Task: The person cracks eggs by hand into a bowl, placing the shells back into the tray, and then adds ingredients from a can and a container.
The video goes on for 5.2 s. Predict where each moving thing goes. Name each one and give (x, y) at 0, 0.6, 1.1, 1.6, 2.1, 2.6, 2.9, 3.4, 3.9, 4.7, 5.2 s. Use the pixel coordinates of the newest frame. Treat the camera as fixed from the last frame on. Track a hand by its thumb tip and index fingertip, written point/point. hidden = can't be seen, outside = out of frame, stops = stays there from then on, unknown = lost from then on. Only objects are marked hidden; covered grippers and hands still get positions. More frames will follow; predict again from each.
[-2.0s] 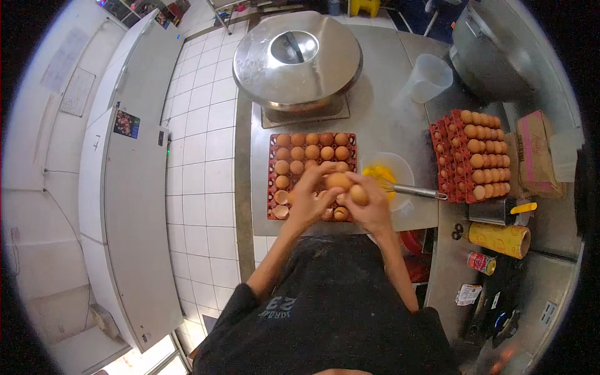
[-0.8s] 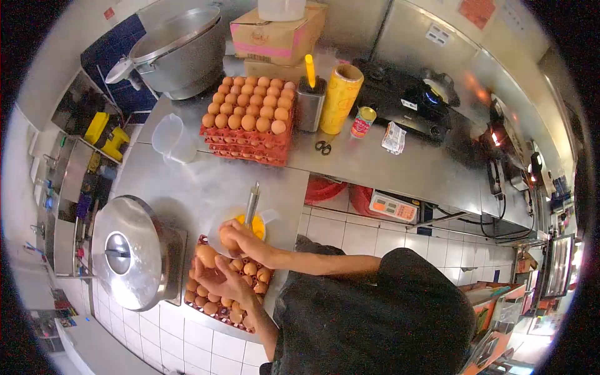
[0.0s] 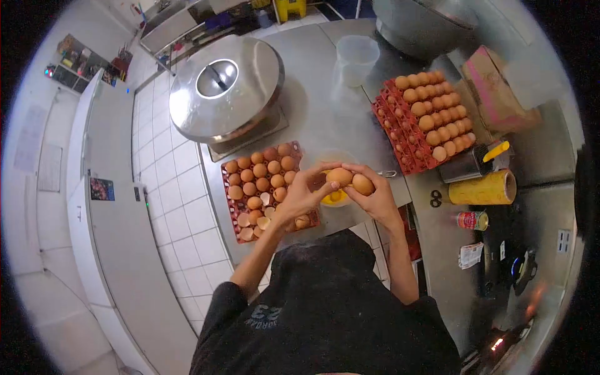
brown egg: (363, 185) (364, 186) (310, 195) (266, 202) (315, 185) (332, 180) (361, 183) (364, 180) (370, 180) (347, 182) (335, 184)
brown egg: (339, 177) (344, 173) (293, 188) (229, 210) (233, 208) stops
brown egg: (235, 192) (235, 192) (235, 192) (235, 192) (232, 182) (316, 169) (341, 170) (344, 166) (349, 166) (329, 165) (321, 170)
left hand: (339, 182)/(341, 163) (333, 173)/(345, 158) (285, 193)/(285, 178) (228, 199)/(221, 194) (233, 185)/(223, 175) (317, 180)/(303, 155) (334, 174)/(337, 155) (338, 177)/(342, 152) (336, 178)/(346, 151) (311, 178)/(320, 153) (296, 182)/(296, 160)
right hand: (345, 189)/(344, 165) (356, 184)/(348, 160) (300, 197)/(291, 176) (253, 206)/(254, 187) (324, 167)/(314, 165) (340, 164)/(332, 152) (343, 180)/(347, 152) (347, 175)/(350, 151) (356, 174)/(358, 150) (338, 175)/(333, 151) (324, 178)/(322, 156)

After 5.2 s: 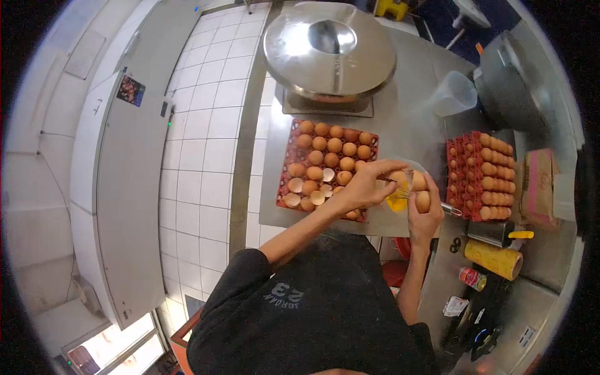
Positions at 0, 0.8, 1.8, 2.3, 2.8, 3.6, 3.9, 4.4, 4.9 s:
metal whisk: (448, 208) (448, 208) (448, 194) (432, 192) (430, 197) (425, 190) stops
brown egg: (423, 201) (350, 177) (362, 196) (360, 195) (358, 196) (327, 193) (291, 184) (271, 176) (287, 159)
brown egg: (409, 180) (314, 164) (303, 160) stops
left hand: (395, 182)/(405, 163) (332, 171)/(333, 151) (372, 197)/(368, 177) (371, 197)/(366, 178) (369, 198)/(363, 177) (324, 186)/(326, 175) (290, 178)/(289, 167) (275, 173)/(270, 160) (293, 159)/(288, 145)
right hand: (414, 190)/(425, 171) (354, 165)/(351, 162) (449, 180)/(437, 192) (456, 175)/(448, 189) (468, 183)/(461, 197) (452, 187)/(459, 187) (321, 158)/(322, 147) (295, 142)/(299, 130) (310, 137)/(314, 122)

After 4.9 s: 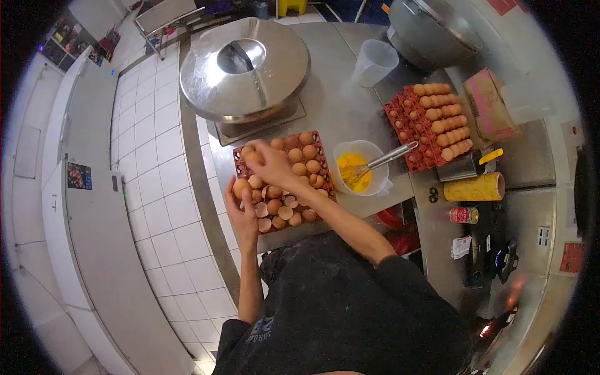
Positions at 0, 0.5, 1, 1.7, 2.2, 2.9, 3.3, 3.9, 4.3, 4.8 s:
brown egg: (241, 188) (357, 178) (362, 192) (362, 171) (290, 183) (250, 182) (316, 166) (367, 170) (366, 171) (359, 175)
brown egg: (253, 158) (361, 178) (371, 187) (373, 170) (303, 169) (250, 166) stops
brown egg: (269, 175) (269, 175) (269, 175) (269, 175) (269, 175) (266, 178) (336, 167) (377, 171) stops
left hand: (246, 187)/(236, 175) (359, 179)/(352, 158) (370, 192)/(369, 170) (368, 174)/(376, 153) (304, 177)/(297, 157) (249, 166)/(241, 159) (323, 170)/(314, 147) (374, 174)/(373, 152) (374, 177)/(380, 155) (362, 176)/(371, 156)
right hand: (254, 160)/(251, 144) (370, 178)/(359, 167) (375, 188)/(372, 175) (385, 178)/(379, 152) (314, 168)/(303, 145) (264, 177)/(264, 163) (347, 157)/(331, 151) (390, 163)/(381, 158) (377, 177)/(377, 157) (378, 179)/(373, 151)

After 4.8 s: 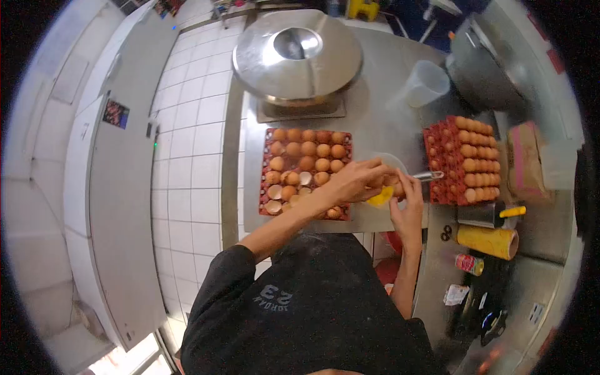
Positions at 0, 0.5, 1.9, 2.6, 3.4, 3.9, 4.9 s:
brown egg: (375, 185) (269, 179) (382, 184) (379, 182) (275, 191) (308, 166) (395, 187)
brown egg: (396, 186) (291, 164) stops
brown egg: (307, 163) (307, 163) (392, 187) (390, 181) (306, 166) stops
brown egg: (322, 165) (322, 165) (322, 165) (322, 165) (322, 165) (342, 160) (406, 190)
left hand: (378, 187)/(391, 170) (277, 176)/(271, 155) (388, 188)/(396, 163) (384, 185)/(399, 171) (290, 189)/(283, 173) (318, 171)/(308, 148) (402, 193)/(416, 177)
right hand: (393, 195)/(396, 167) (302, 167)/(303, 147) (406, 190)/(403, 179) (393, 195)/(402, 174) (314, 166)/(322, 154) (341, 156)/(340, 145) (408, 197)/(419, 177)

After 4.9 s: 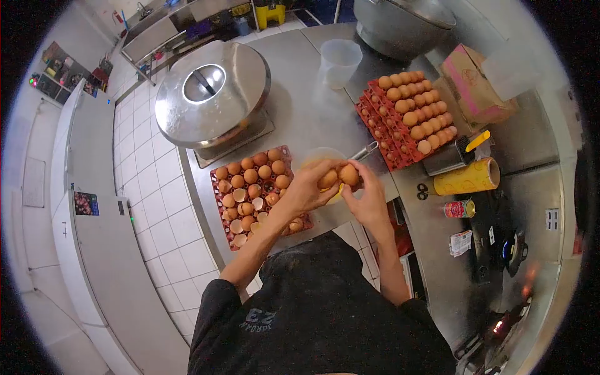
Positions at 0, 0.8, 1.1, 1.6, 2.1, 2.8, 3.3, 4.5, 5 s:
brown egg: (327, 179) (292, 187) (243, 207) (252, 209) (288, 178) (330, 180) (314, 182) (232, 183) (305, 169)
brown egg: (349, 174) (319, 174) (268, 188) stops
brown egg: (280, 180) (280, 180) (280, 180) (276, 183) (305, 170) (349, 176) (332, 175) hidden hidden
brown egg: (278, 167) (278, 167) (278, 167) (278, 167) (278, 167) (278, 167) (278, 167) (276, 163) (335, 173)
left hand: (337, 182)/(344, 160) (298, 188)/(299, 166) (251, 209)/(247, 187) (253, 207)/(248, 197) (297, 181)/(280, 159) (340, 185)/(344, 163) (321, 185)/(322, 164) (244, 184)/(226, 171) (313, 172)/(308, 149)
right hand: (346, 182)/(349, 158) (317, 186)/(307, 157) (273, 189)/(273, 169) (271, 182)/(276, 167) (312, 168)/(301, 154) (347, 185)/(349, 163) (343, 187)/(333, 158) (274, 159)/(269, 154) (344, 164)/(335, 158)

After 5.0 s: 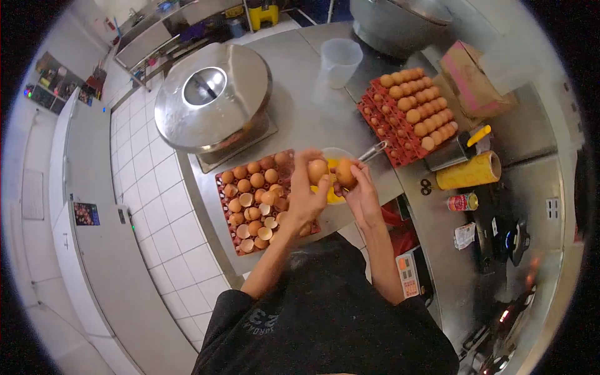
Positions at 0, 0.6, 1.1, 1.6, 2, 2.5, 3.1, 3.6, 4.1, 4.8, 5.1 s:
brown egg: (318, 171) (341, 175) (307, 190) (252, 230) (253, 202) (299, 180) (334, 180) (329, 171) (272, 193) (233, 225) (236, 212)
brown egg: (345, 172) (355, 170) (325, 180) hidden hidden hidden hidden hidden hidden hidden hidden
brown egg: (271, 175) (271, 175) (271, 175) (271, 175) (265, 173) (329, 172) (352, 173) (351, 169) (291, 187) hidden hidden
left hand: (326, 173)/(320, 151) (348, 178)/(354, 155) (316, 193)/(316, 169) (261, 224)/(250, 215) (256, 200)/(243, 190) (315, 179)/(295, 158) (349, 181)/(351, 158) (337, 170)/(344, 152) (285, 190)/(278, 176) (241, 217)/(232, 213) (241, 210)/(228, 199)
right hand: (355, 164)/(345, 158) (357, 178)/(356, 155) (331, 190)/(324, 161) (263, 176)/(269, 165) (264, 170)/(267, 159) (337, 163)/(324, 152) (352, 180)/(350, 160) (355, 176)/(349, 150) (293, 197)/(292, 168) (246, 181)/(249, 166) (248, 178)/(249, 163)

